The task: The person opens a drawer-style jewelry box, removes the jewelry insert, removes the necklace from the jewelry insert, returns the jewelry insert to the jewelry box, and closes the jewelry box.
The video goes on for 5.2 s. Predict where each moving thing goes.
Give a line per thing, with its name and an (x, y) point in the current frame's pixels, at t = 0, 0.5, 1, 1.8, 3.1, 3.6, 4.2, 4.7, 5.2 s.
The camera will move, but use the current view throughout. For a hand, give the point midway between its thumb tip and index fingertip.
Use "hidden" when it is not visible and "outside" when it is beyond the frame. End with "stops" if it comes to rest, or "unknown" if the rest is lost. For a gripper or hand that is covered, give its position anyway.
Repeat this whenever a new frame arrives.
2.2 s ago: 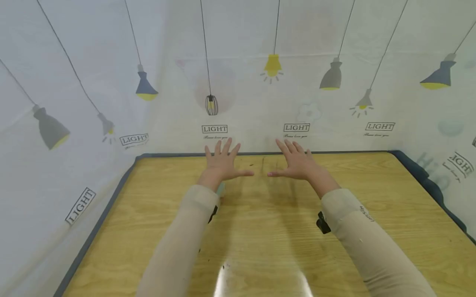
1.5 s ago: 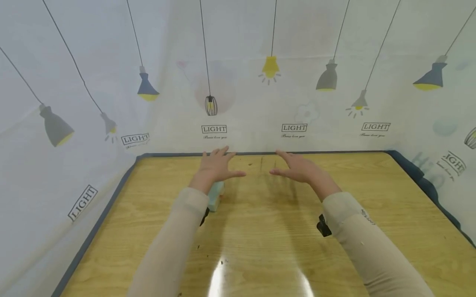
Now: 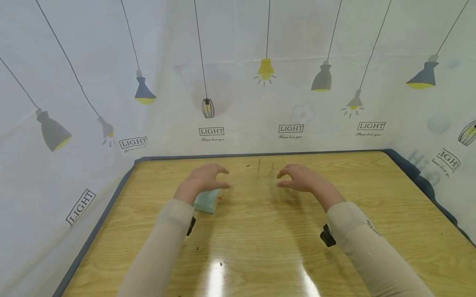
light blue jewelry box sleeve: (207, 200) (207, 200) (207, 200) (209, 196) (229, 191) (232, 187) stops
left hand: (231, 177) (225, 185) (218, 189) (217, 193) (235, 189) (240, 188) (243, 186) stops
right hand: (276, 179) (278, 182) (277, 183) (274, 185) (266, 186) (259, 188) (252, 188) (248, 188) (247, 189)

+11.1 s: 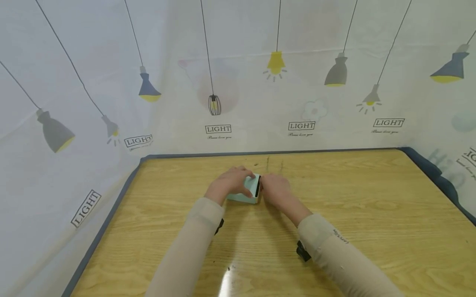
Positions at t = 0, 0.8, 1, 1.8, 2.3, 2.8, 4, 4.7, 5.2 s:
right hand: (263, 187) (264, 188) (266, 188) (265, 189) (266, 188) (265, 188) (270, 189) stops

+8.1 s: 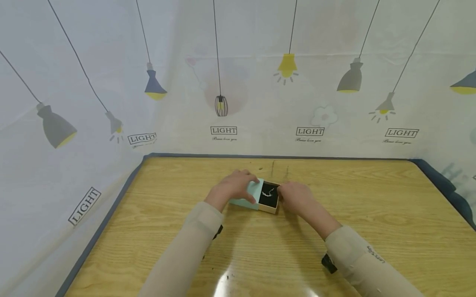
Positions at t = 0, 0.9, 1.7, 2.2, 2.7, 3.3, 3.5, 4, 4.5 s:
right hand: (281, 197) (283, 197) (283, 197) (284, 198) (285, 198) (285, 199) (287, 199) (290, 200) (291, 200)

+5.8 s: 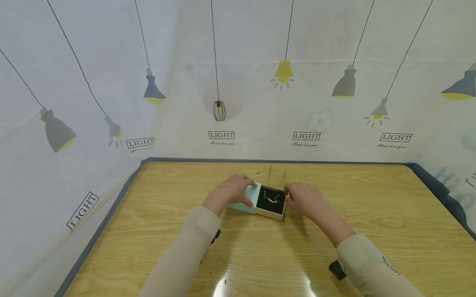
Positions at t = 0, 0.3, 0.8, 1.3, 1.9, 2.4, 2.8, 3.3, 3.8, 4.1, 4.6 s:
right hand: (286, 194) (283, 195) (280, 196) (276, 196) (272, 197) (270, 198) stops

